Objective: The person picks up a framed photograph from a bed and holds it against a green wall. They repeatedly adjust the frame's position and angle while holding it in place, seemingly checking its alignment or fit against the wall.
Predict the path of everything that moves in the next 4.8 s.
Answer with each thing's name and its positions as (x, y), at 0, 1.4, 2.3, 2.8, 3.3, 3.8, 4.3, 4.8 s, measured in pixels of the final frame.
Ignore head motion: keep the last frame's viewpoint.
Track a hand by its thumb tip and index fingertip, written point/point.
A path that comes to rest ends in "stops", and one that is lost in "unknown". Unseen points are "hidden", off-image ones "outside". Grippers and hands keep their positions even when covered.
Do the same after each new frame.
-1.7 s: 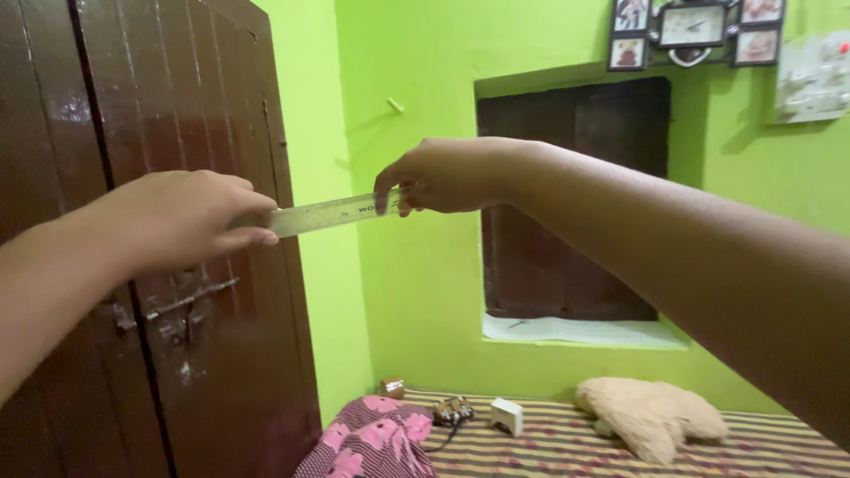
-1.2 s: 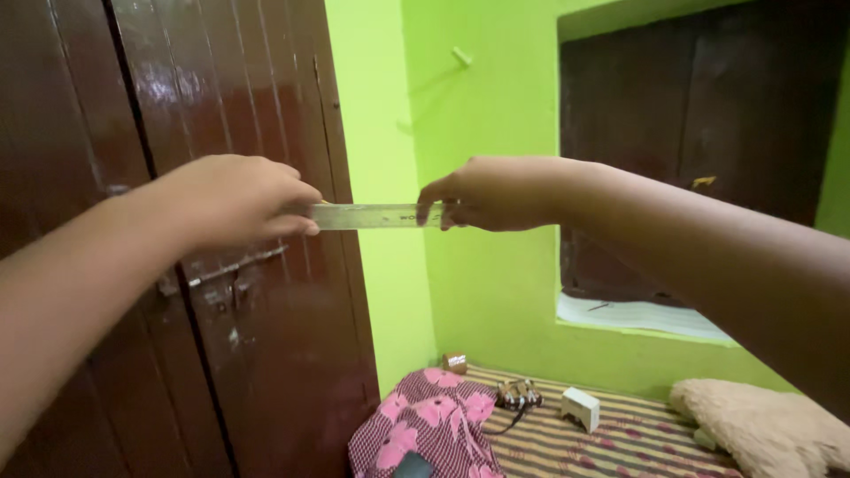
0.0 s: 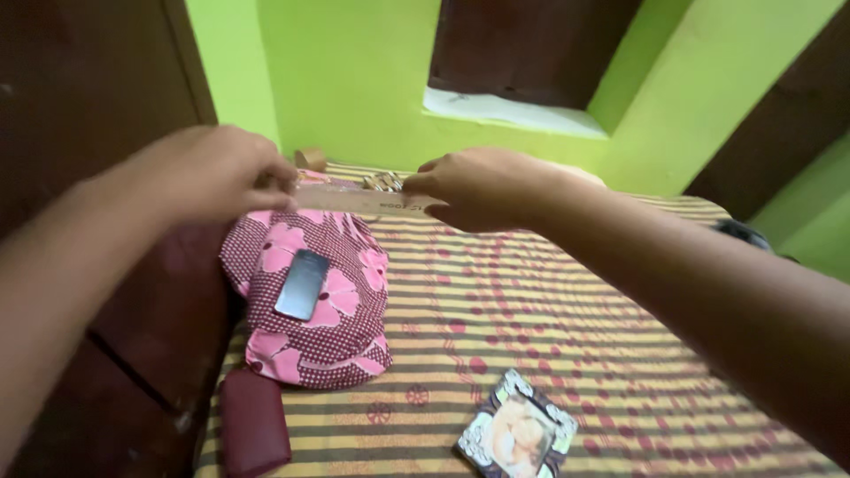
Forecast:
clear plastic ruler: (356, 200) (454, 301) (466, 314) stops
gold foil cone: hidden hidden (442, 308) (475, 313) stops
ornate framed photograph: (518, 433) (518, 433) (518, 433) (518, 433) (518, 433) (520, 450) (524, 468) (545, 441)
left hand: (284, 209)/(286, 194) (453, 306)/(453, 323) (436, 301)/(423, 290) (443, 297)/(444, 294) (439, 392)/(438, 385) (447, 427)/(443, 416) (470, 430)/(447, 419) (491, 384)/(474, 395)
right hand: (429, 216)/(408, 199) (477, 343)/(476, 325) (477, 370)/(472, 362) (483, 374)/(480, 363) (503, 422)/(501, 414) (546, 465)/(556, 449) outside (545, 446)/(535, 466)

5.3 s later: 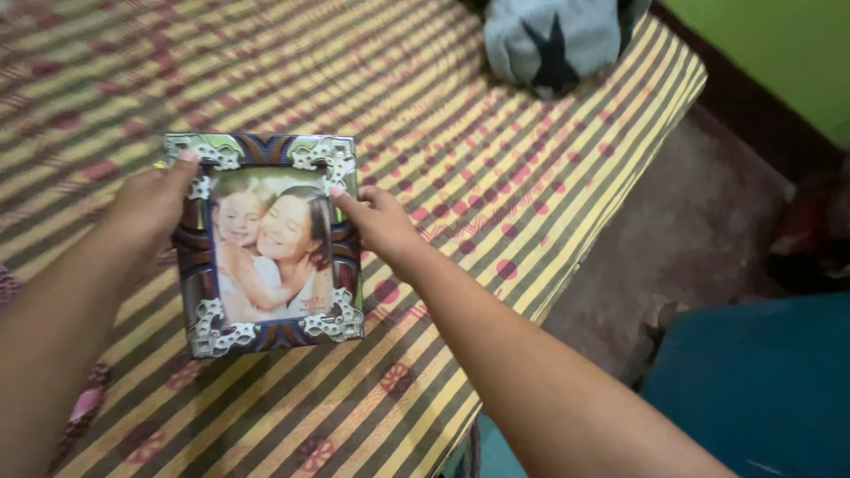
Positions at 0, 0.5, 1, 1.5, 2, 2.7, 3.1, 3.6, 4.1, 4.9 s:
left hand: (187, 157)/(199, 194) outside unknown
right hand: (333, 192)/(339, 211) outside unknown

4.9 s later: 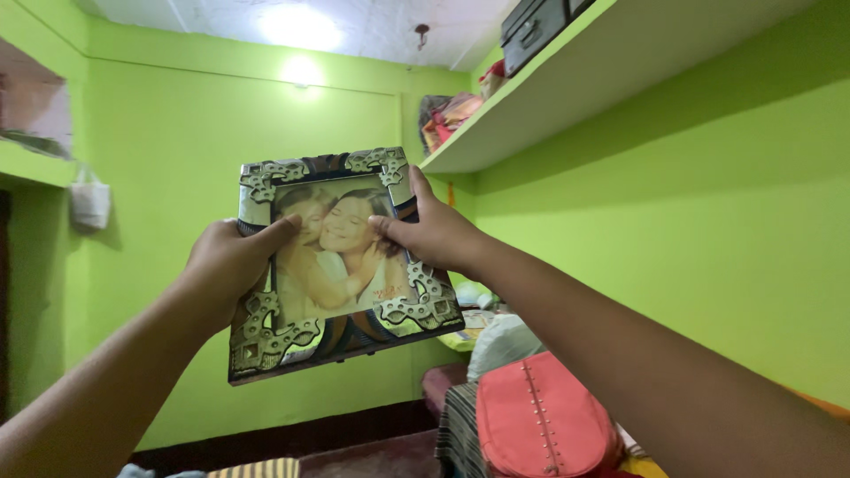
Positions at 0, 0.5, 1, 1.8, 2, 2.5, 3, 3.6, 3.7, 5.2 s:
ornate framed photograph: (339, 252) (357, 231) (356, 227) (366, 217) (354, 221) (336, 225) (339, 229) (378, 206) (384, 204) (355, 223)
left hand: (295, 223)/(286, 255) (298, 187)/(287, 233) (298, 180)/(292, 227) (321, 183)/(314, 211) (307, 189)/(307, 210) (291, 195)/(289, 214) (294, 200)/(288, 236) (334, 181)/(314, 206) (341, 180)/(319, 204) (309, 189)/(273, 174)
right hand: (375, 226)/(421, 166) (389, 203)/(440, 144) (383, 200)/(429, 132) (399, 192)/(428, 141) (388, 199)/(418, 143) (369, 203)/(404, 139) (365, 206)/(401, 141) (398, 189)/(434, 120) (405, 188)/(439, 122) (380, 202)/(415, 148)

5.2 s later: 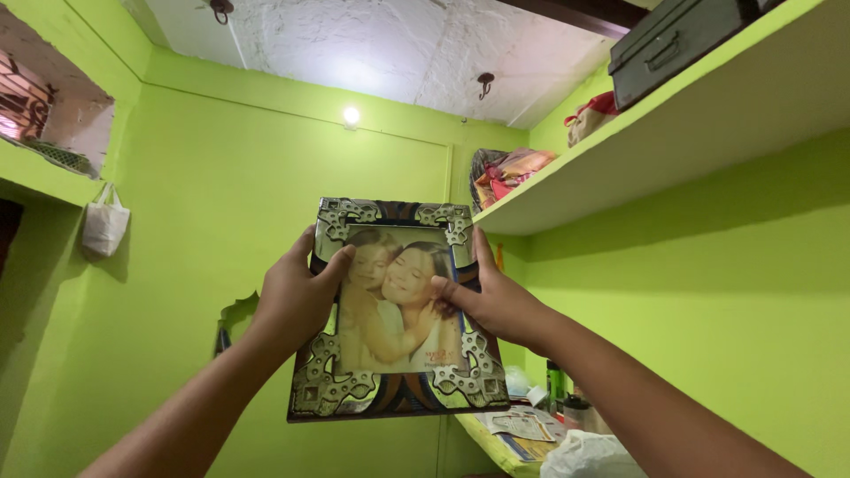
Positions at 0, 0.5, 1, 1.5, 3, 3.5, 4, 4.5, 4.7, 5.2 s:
ornate framed photograph: (397, 303) (389, 316) (406, 289) (429, 290) (431, 271) (436, 273) (450, 274) (426, 286) (418, 284) (406, 276)
left hand: (350, 253)/(313, 228) (344, 267)/(318, 241) (364, 241)/(330, 214) (398, 252)/(359, 230) (398, 237)/(385, 225) (403, 239)/(375, 221) (415, 242)/(391, 228) (392, 253)/(359, 235) (384, 253)/(353, 234) (376, 244)/(351, 227)
right hand: (434, 283)/(485, 223) (419, 300)/(477, 254) (438, 274)/(486, 231) (464, 278)/(497, 232) (455, 256)/(504, 209) (463, 258)/(506, 213) (479, 262)/(515, 217) (456, 273)/(488, 229) (445, 273)/(479, 227) (433, 264)/(475, 223)

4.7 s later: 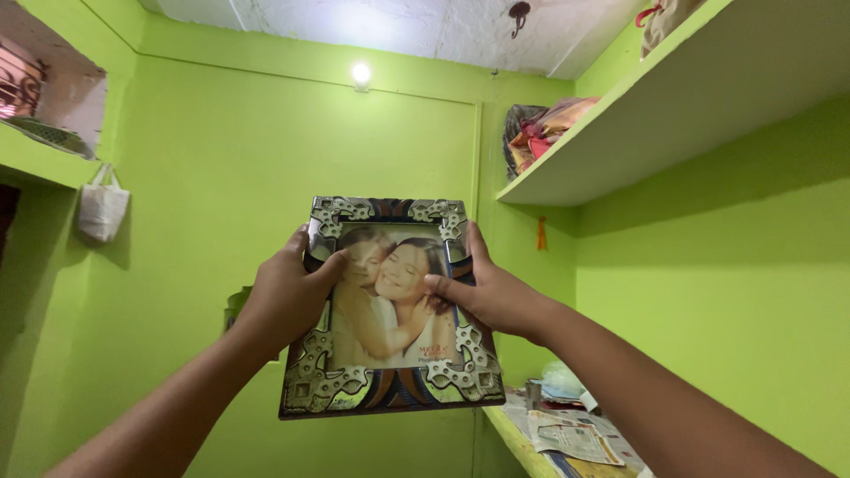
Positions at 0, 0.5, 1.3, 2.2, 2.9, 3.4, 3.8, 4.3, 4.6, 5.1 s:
ornate framed photograph: (392, 297) (382, 285) (382, 278) (401, 272) (405, 252) (401, 250) (398, 260) (398, 261) (406, 260) (419, 267)
left hand: (343, 257)/(308, 233) (343, 244)/(316, 222) (344, 238)/(314, 213) (362, 240)/(344, 224) (373, 221)/(355, 205) (370, 224)/(354, 207) (368, 235)/(347, 219) (369, 232)/(354, 216) (377, 235)/(359, 221) (391, 240)/(372, 223)
right hand: (425, 284)/(477, 218) (413, 269)/(473, 213) (411, 267)/(467, 211) (430, 267)/(482, 213) (429, 246)/(485, 204) (420, 244)/(478, 203) (416, 250)/(471, 212) (417, 255)/(464, 218) (429, 254)/(470, 219) (441, 260)/(480, 228)

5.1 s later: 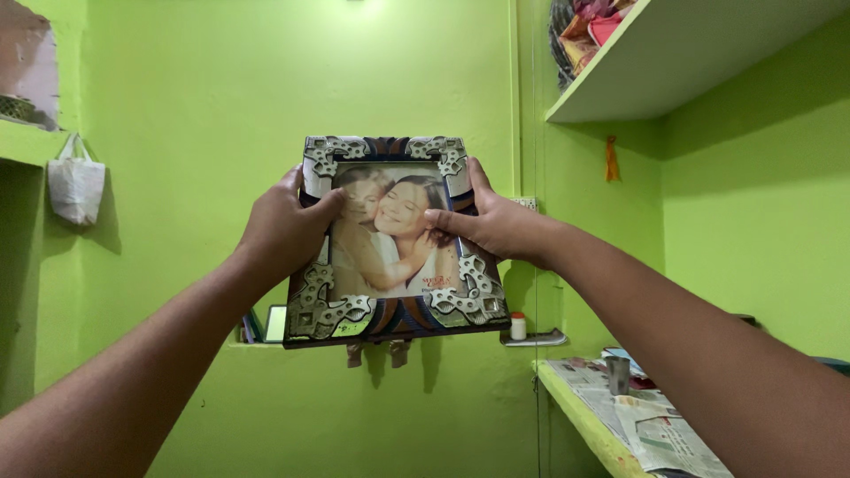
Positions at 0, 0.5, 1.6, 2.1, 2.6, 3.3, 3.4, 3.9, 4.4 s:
ornate framed photograph: (393, 234) (394, 239) (389, 241) (400, 235) (415, 234) (423, 234) (423, 233) (418, 234) (411, 240)
left hand: (340, 195)/(311, 173) (346, 203)/(317, 181) (346, 210)/(321, 185) (356, 208)/(325, 181) (375, 205)/(351, 186) (387, 207)/(360, 185) (386, 206)/(363, 189) (382, 209)/(358, 189) (376, 216)/(354, 199)
right hand: (426, 219)/(485, 158) (421, 227)/(480, 162) (406, 232)/(480, 167) (429, 227)/(493, 171) (441, 223)/(496, 173) (447, 226)/(494, 174) (452, 225)/(496, 179) (443, 226)/(489, 174) (433, 230)/(481, 179)

